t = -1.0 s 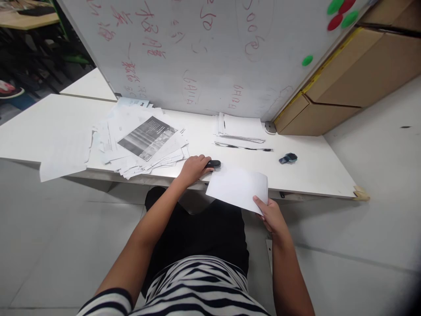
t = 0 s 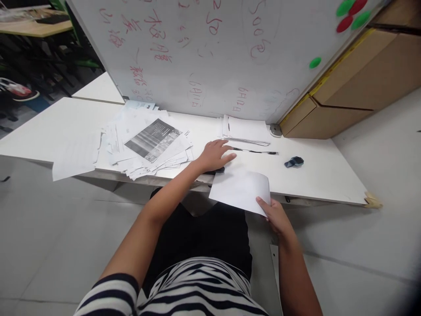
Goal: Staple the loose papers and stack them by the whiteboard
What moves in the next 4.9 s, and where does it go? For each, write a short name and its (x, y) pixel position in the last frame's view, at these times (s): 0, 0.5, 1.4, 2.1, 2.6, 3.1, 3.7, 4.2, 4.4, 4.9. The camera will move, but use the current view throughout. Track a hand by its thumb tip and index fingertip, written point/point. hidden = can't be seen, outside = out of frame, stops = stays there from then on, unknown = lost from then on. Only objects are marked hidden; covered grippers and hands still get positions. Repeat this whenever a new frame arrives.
black stapler: (214, 171) (204, 168) (209, 170) (208, 169) (208, 169) (208, 168) (225, 168) stops
plain white paper sheets: (241, 190) (245, 188) (250, 194) (250, 189) (251, 125) (247, 129) stops
left hand: (233, 158)/(232, 151) (239, 164)/(234, 154) (209, 174)/(207, 165) (209, 173)/(203, 168) (209, 173)/(203, 168) (209, 173)/(204, 167) (224, 171)/(219, 158) (173, 146)/(161, 138) (170, 145)/(164, 140) (162, 145)/(164, 149)
right hand: (257, 197)/(256, 204) (264, 192)/(262, 192) (269, 201)/(265, 200) (270, 196)/(268, 194) (265, 125)/(268, 127) (239, 152)/(246, 139) (236, 155)/(240, 147) (237, 156)/(240, 149) unknown

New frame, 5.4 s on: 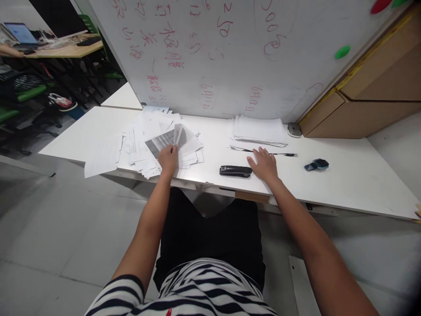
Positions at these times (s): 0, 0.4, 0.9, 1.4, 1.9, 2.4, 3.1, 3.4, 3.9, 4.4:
paper sheets with dark photo print: (168, 141) (168, 141) (169, 141) (228, 187) (239, 206) (248, 179) (255, 193) (276, 209) (276, 206) (265, 206)
left hand: (175, 147)/(176, 152) (176, 146)/(177, 151) (176, 148)/(177, 149) (218, 200)/(223, 199) (229, 220)/(234, 216) (218, 175)/(217, 169) (231, 185)/(233, 181) (242, 175)/(240, 162) (243, 176)/(239, 169) (239, 176)/(241, 169)
right hand: (249, 157)/(254, 150) (249, 157)/(254, 150) (249, 157)/(253, 150) (274, 182)/(270, 175) (253, 212)/(248, 208) (261, 187)/(257, 184) (261, 204)/(261, 202) (286, 222)/(287, 219) (287, 220)/(291, 223) (279, 217)/(280, 216)

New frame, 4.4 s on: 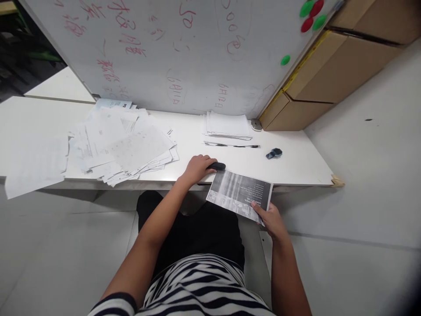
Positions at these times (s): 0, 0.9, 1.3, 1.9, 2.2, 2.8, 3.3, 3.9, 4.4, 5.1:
black stapler: (214, 166) hidden hidden hidden hidden hidden (195, 154) stops
paper sheets with dark photo print: (240, 195) (222, 166) (225, 166) (226, 167) (226, 169) (224, 166) (228, 165) (229, 156) stops
left hand: (215, 171)/(216, 164) (206, 142)/(198, 133) (212, 150)/(212, 140) (213, 152)/(217, 145) (214, 151)/(218, 145) (208, 142)/(210, 136) (195, 159)/(194, 153) stops
right hand: (251, 203)/(252, 202) (237, 164)/(235, 163) (243, 160)/(242, 156) (245, 160)/(244, 156) (243, 161)/(243, 157) (241, 160)/(238, 157) (247, 160)/(245, 156) stops

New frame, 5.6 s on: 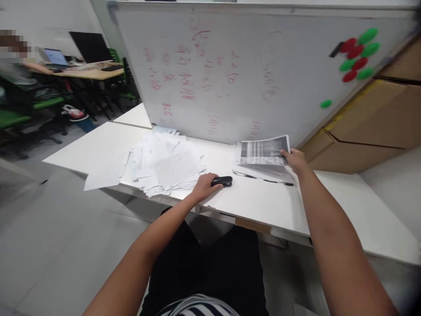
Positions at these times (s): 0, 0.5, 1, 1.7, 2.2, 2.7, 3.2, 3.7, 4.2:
black stapler: (221, 182) (218, 180) (231, 191) stops
paper sheets with faint handwriting: (177, 168) (177, 168) (177, 168) (177, 168) (174, 166) (179, 163) (227, 203) (233, 215) (241, 192)
left hand: (222, 185)/(220, 179) (222, 184)/(219, 179) (214, 179)/(211, 168) (200, 168)/(196, 166) (197, 167)/(196, 166) (196, 169)/(197, 171) (235, 233)/(237, 233) (236, 248)/(237, 237) (215, 191)/(212, 177)
right hand: (281, 151)/(282, 153) (253, 175)/(257, 162) (252, 182)/(261, 172) (253, 183)/(262, 173) (253, 183)/(261, 174) (254, 182)/(262, 174) (277, 219)/(270, 209) (253, 231)/(250, 222) (267, 207)/(263, 197)

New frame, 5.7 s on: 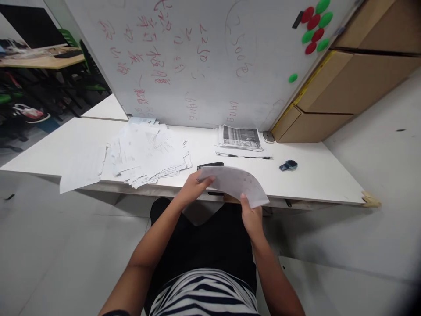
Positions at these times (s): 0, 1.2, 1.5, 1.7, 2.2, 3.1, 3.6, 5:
paper sheets with faint handwriting: (235, 182) (240, 196) (237, 197) (238, 198) (240, 199) (244, 196) (242, 196) (253, 201)
left hand: (212, 176)/(212, 171) (217, 174)/(215, 169) (216, 175)/(216, 170) (216, 176)/(217, 170) (217, 176)/(217, 170) (234, 160)/(232, 155) (235, 161)/(232, 157) (216, 172)/(212, 169)
right hand: (241, 195)/(243, 189) (252, 207)/(251, 206) (248, 206)/(248, 207) (249, 207)/(249, 207) (252, 208)/(251, 208) (260, 200)/(258, 198) (258, 200)/(255, 200) (275, 209)/(271, 205)

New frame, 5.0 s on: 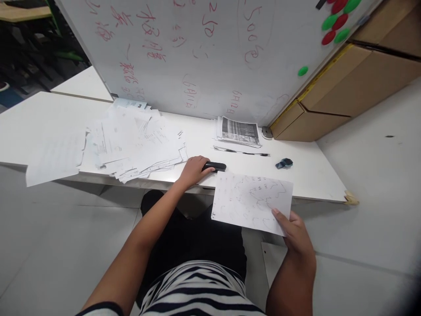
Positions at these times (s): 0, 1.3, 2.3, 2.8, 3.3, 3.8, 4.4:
paper sheets with faint handwriting: (252, 201) (241, 135) (238, 130) stops
left hand: (214, 169)/(210, 164) (215, 167)/(208, 163) (215, 166)/(208, 163) (214, 166)/(208, 163) (213, 167)/(211, 156) (192, 149)/(190, 143) (173, 149)/(166, 142)
right hand: (273, 209)/(268, 204) (253, 138)/(254, 138) (247, 136)/(248, 136) (237, 161)/(238, 151) stops

